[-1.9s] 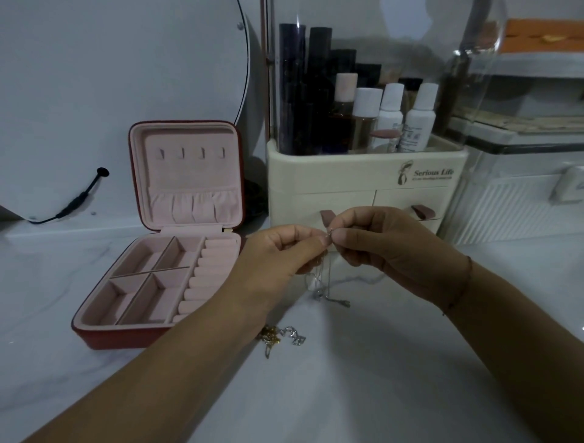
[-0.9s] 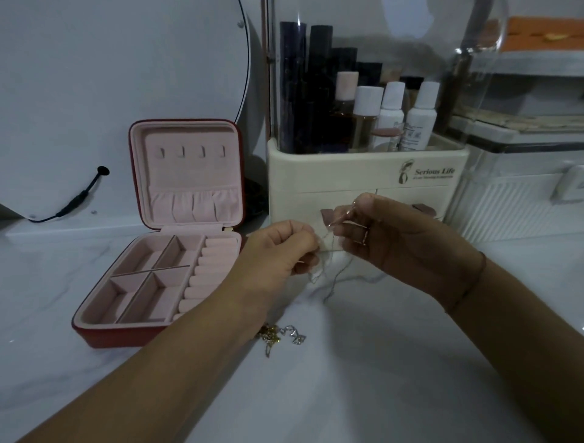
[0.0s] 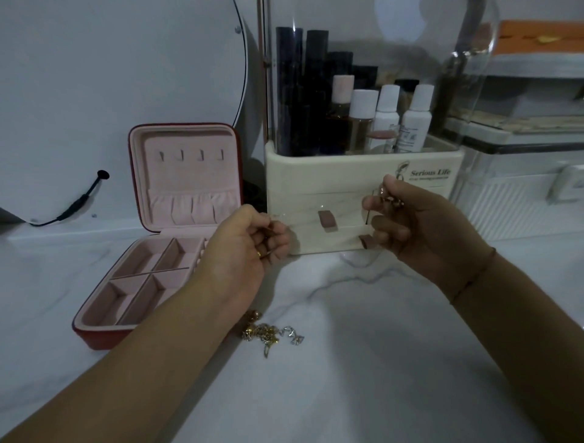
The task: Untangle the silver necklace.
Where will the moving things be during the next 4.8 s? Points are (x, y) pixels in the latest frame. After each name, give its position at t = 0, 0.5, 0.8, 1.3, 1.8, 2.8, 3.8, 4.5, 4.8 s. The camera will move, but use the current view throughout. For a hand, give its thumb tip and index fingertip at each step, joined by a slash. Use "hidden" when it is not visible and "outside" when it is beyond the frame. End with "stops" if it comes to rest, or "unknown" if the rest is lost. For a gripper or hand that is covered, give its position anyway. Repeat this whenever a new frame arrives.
silver chain necklace: (330, 210) (335, 237) (345, 264) (320, 257) (323, 262) (326, 261) (325, 262) (328, 263) (322, 263)
left hand: (269, 218)/(278, 219) (289, 215)/(286, 222) (327, 248)/(339, 229) (313, 239)/(323, 243) (321, 241)/(324, 238) (324, 238)/(330, 242) (324, 236)/(331, 242) (330, 244)/(331, 245) (325, 237)/(329, 248)
right hand: (381, 178)/(382, 192) (368, 182)/(362, 209) (339, 223)/(321, 236) (341, 224)/(331, 217) (328, 242)/(323, 231) (332, 242)/(324, 224) (336, 238)/(325, 231) (336, 236)/(325, 229) (331, 242)/(320, 234)

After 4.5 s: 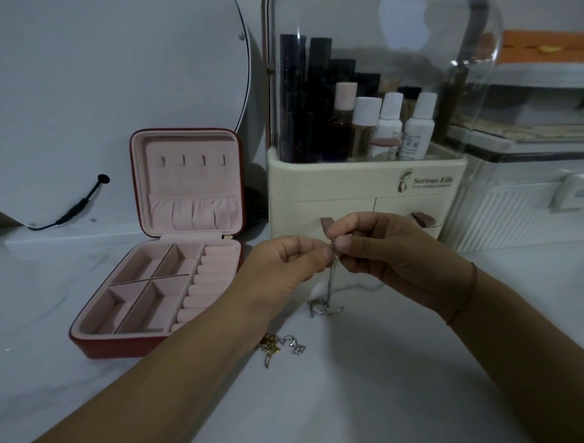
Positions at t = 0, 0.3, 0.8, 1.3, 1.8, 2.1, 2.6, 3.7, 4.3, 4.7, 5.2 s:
silver chain necklace: (331, 271) (325, 272) (318, 272) (326, 272) (334, 280) (330, 277) (331, 272) (325, 263) (342, 257) (327, 264) (324, 268)
left hand: (333, 252)/(334, 253) (328, 245)/(332, 256) (325, 247)/(323, 254) (323, 251)/(322, 242) (346, 262)/(345, 253) (338, 249)/(340, 250) (329, 251)/(335, 260) (303, 245)/(310, 244) (330, 251)/(326, 237) (326, 244)/(340, 246) (332, 248)/(328, 256)
right hand: (340, 245)/(328, 237) (335, 250)/(323, 243) (333, 255)/(325, 249) (334, 250)/(328, 242) (329, 242)/(337, 254) (330, 242)/(334, 251) (340, 243)/(324, 237) (346, 228)/(343, 227) (352, 227)/(348, 217) (336, 237)/(338, 231) (344, 232)/(325, 233)

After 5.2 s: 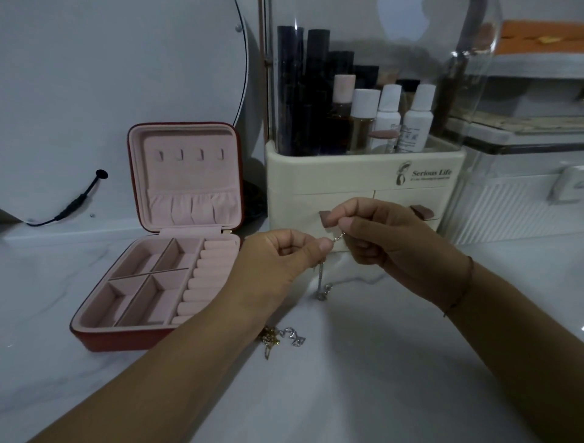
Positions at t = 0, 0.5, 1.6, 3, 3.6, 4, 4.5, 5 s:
silver chain necklace: (323, 260) (338, 257) (351, 248) (332, 263) (332, 267) (333, 245) (332, 236) (345, 235)
left hand: (331, 240)/(327, 248) (314, 219)/(321, 237) (340, 279)/(343, 272) (316, 242)/(322, 247) (326, 245)/(328, 257) (326, 250)/(326, 257) (305, 223)/(297, 250) (286, 212)/(287, 244)
right hand: (342, 224)/(324, 226) (338, 227)/(321, 232) (370, 190)/(369, 209) (334, 257)/(323, 256) (334, 254)/(327, 257) (347, 224)/(348, 232) (369, 205)/(378, 219) (394, 191)/(389, 210)

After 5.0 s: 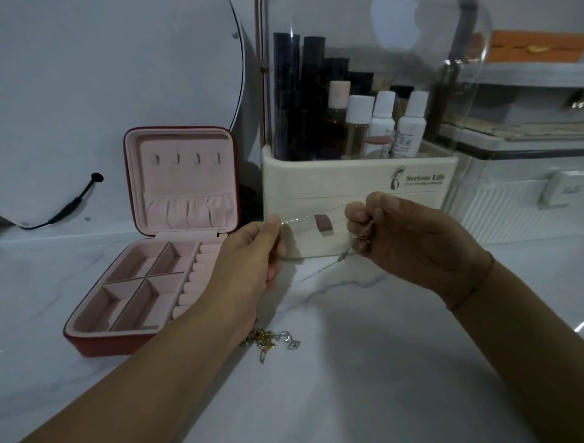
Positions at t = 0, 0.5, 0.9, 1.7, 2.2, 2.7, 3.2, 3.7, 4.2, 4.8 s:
silver chain necklace: (339, 239) (352, 259) (354, 261) (355, 264) (354, 265) (353, 265) (357, 266) (335, 261) stops
left hand: (282, 216)/(282, 247) (345, 266)/(346, 260) (339, 265)/(342, 261) (374, 289)/(366, 274) (356, 274)/(362, 276) (366, 278)/(367, 272) (364, 285)/(363, 281) (320, 250)/(322, 253) (315, 247)/(320, 249) (323, 248)/(327, 258)
right hand: (387, 196)/(382, 215) (387, 184)/(384, 210) (380, 189)/(376, 213) (374, 195)/(370, 219) (374, 194)/(371, 218) (375, 194)/(371, 218) (373, 195)/(371, 218) (328, 239)/(328, 240) (321, 251)/(322, 249) (331, 241)/(329, 246)

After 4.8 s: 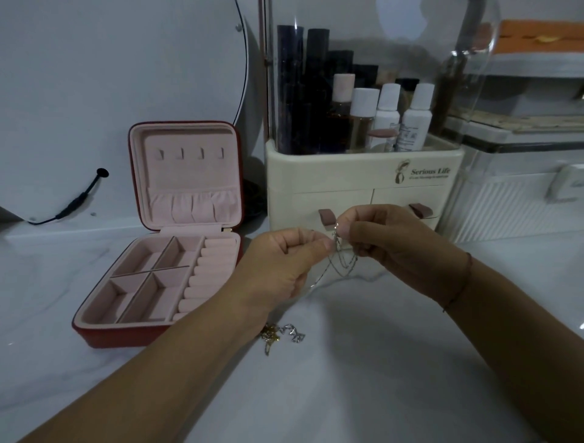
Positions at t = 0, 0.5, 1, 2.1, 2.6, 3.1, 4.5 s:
silver chain necklace: (338, 255) (328, 224) (336, 240) (337, 265) (331, 268) (337, 264) (331, 231)
left hand: (327, 242)/(331, 252) (291, 217)/(292, 234) (288, 201)/(283, 228) (319, 239)/(323, 262) (320, 234)/(329, 250) (326, 224)/(332, 259) (262, 190)/(267, 216)
right hand: (336, 235)/(334, 240) (355, 209)/(358, 215) (382, 184)/(394, 193) (353, 213)/(352, 216) (331, 252)/(318, 252) (340, 224)/(340, 240) (387, 173)/(381, 196)

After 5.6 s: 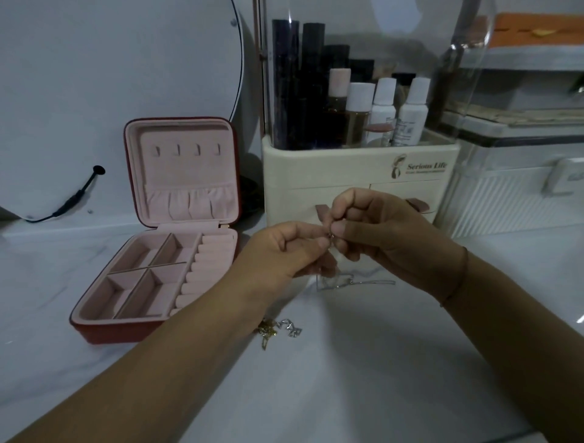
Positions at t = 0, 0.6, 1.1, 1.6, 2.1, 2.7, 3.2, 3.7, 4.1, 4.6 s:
silver chain necklace: (332, 262) (329, 261) (322, 268) (326, 266) (326, 257) (332, 212) (352, 243) (329, 251) (327, 255) (323, 259)
left hand: (324, 242)/(332, 241) (330, 239)/(338, 244) (325, 231)/(327, 241) (318, 238)/(325, 248) (301, 217)/(319, 230) (262, 186)/(272, 201) (317, 244)/(325, 235) (323, 246)/(330, 248) (328, 238)/(337, 241) (320, 241)/(326, 246)
right hand: (332, 228)/(333, 217) (333, 224)/(329, 208) (331, 243)/(315, 231) (330, 235)/(317, 233) (346, 215)/(333, 210) (398, 177)/(382, 175) (366, 190)/(349, 190) (337, 225)/(324, 216) (340, 222)/(328, 215) (336, 228)/(324, 218)

